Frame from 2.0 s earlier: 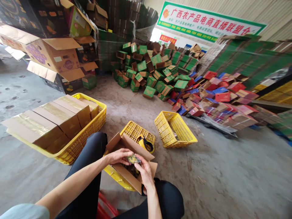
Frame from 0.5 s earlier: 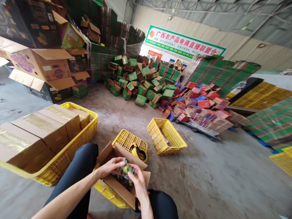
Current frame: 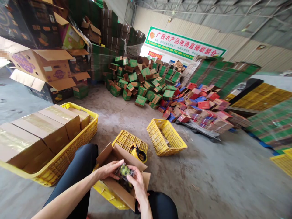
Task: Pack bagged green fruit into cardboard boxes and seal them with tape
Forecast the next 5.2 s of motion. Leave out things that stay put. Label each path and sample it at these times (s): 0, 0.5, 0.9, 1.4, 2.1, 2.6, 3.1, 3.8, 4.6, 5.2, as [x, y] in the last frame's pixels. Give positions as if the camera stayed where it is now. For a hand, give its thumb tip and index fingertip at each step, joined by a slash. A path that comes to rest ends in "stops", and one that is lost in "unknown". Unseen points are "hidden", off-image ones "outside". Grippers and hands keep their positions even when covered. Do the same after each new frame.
left hand: [123, 160]/[126, 166] [124, 166]/[126, 167] [124, 164]/[126, 162] [123, 175]/[128, 163] [124, 166]/[126, 165] [123, 169]/[126, 163] [122, 173]/[127, 161] [123, 170]/[124, 166] [124, 170]/[127, 166] [123, 162]/[121, 167]
right hand: [128, 175]/[129, 167] [127, 175]/[128, 167] [135, 168]/[132, 163] [132, 170]/[131, 166] [132, 171]/[136, 160] [139, 167]/[127, 169] [132, 171]/[131, 167] [130, 172]/[131, 164] [128, 174]/[126, 168] [126, 172]/[124, 168]

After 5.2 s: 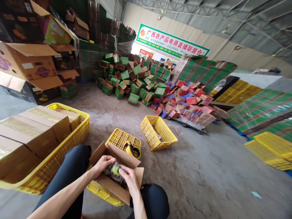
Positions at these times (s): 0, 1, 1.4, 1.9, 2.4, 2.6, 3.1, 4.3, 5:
green fruit in clear patterned bag: [116, 170] [117, 169] [118, 170] [118, 168] [120, 168] [120, 168] [120, 164] [118, 167] [116, 168]
left hand: [116, 159]/[115, 164] [117, 161]/[117, 163] [117, 164]/[115, 161] [116, 164]/[118, 155] [117, 164]/[119, 162] [117, 166]/[119, 165] [117, 165]/[117, 160] [118, 167]/[119, 163] [117, 164]/[118, 157]
right hand: [120, 169]/[118, 164] [119, 172]/[119, 162] [125, 165]/[126, 160] [125, 167]/[125, 164] [126, 165]/[126, 165] [126, 165]/[126, 164] [132, 161]/[124, 164] [125, 164]/[126, 160] [122, 165]/[120, 163]

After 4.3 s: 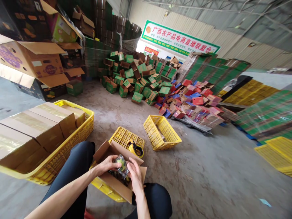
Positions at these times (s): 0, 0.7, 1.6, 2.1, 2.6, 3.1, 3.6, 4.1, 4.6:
left hand: [122, 165]/[123, 161] [120, 162]/[122, 156] [120, 162]/[122, 153] [121, 163]/[123, 158] [121, 157]/[124, 163] [122, 166]/[124, 166] [121, 162]/[122, 163] [120, 157]/[120, 156] [121, 158]/[122, 160]
right hand: [129, 163]/[129, 158] [126, 164]/[124, 161] [125, 165]/[122, 162] [123, 169]/[126, 157] [126, 164]/[124, 162] [128, 161]/[124, 168] [127, 161]/[124, 167] [119, 174]/[125, 157] unknown

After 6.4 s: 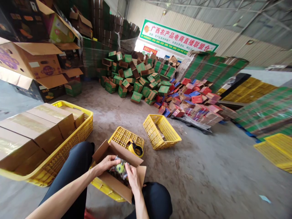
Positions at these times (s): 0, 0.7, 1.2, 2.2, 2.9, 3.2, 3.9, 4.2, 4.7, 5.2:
green fruit in clear patterned bag: [120, 167] [122, 166] [121, 166] [122, 166] [120, 166] [121, 167] [123, 164] [123, 160] [123, 163] [122, 164]
left hand: [121, 161]/[121, 164] [120, 168]/[123, 159] [121, 162]/[122, 161] [121, 162]/[123, 162] [121, 160]/[121, 163] [120, 159]/[122, 157] [120, 164]/[122, 156] [120, 156]/[119, 156] [120, 156]/[119, 161] [121, 162]/[123, 161]

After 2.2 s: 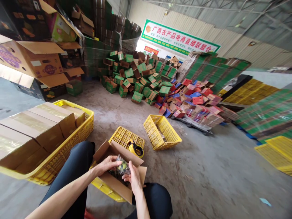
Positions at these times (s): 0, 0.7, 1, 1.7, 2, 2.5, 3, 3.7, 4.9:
green fruit in clear patterned bag: [122, 167] [121, 167] [121, 167] [123, 164] [123, 161] [123, 163] [123, 164] [122, 164] [125, 162]
left hand: [122, 162]/[123, 163] [122, 160]/[121, 164] [121, 159]/[122, 157] [121, 164]/[123, 157] [120, 157]/[120, 156] [121, 156]/[119, 162] [122, 162]/[124, 161] [121, 157]/[120, 161] [113, 161]/[112, 163]
right hand: [130, 160]/[124, 164] [125, 164]/[122, 163] [128, 162]/[123, 168] [131, 161]/[125, 165] [131, 160]/[125, 160] [126, 164]/[125, 159] [129, 162]/[124, 167] [122, 169]/[127, 156] [133, 157]/[128, 163]

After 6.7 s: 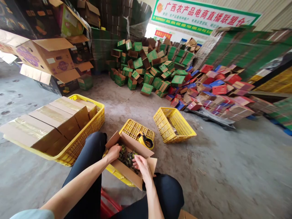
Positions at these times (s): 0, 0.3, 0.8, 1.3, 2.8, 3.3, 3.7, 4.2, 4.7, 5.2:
green fruit in clear patterned bag: [127, 156] [127, 157] [128, 156] [130, 155] [134, 154] [134, 152] [133, 153] [132, 150] [132, 152] [133, 154]
left hand: [116, 153]/[121, 152] [117, 154]/[120, 154] [126, 152]/[127, 148] [128, 147]/[129, 142] [130, 152]/[131, 148] [128, 144]/[130, 146] [129, 147]/[129, 148] [128, 144]/[125, 147] [130, 146]/[129, 149] [130, 150]/[131, 147]
right hand: [135, 154]/[133, 157] [135, 154]/[133, 157] [134, 156]/[133, 156] [134, 160]/[134, 151] [142, 152]/[139, 151] [142, 152]/[139, 152] [141, 152]/[139, 149] [138, 153]/[137, 152] [139, 153]/[139, 155] [140, 152]/[139, 149]

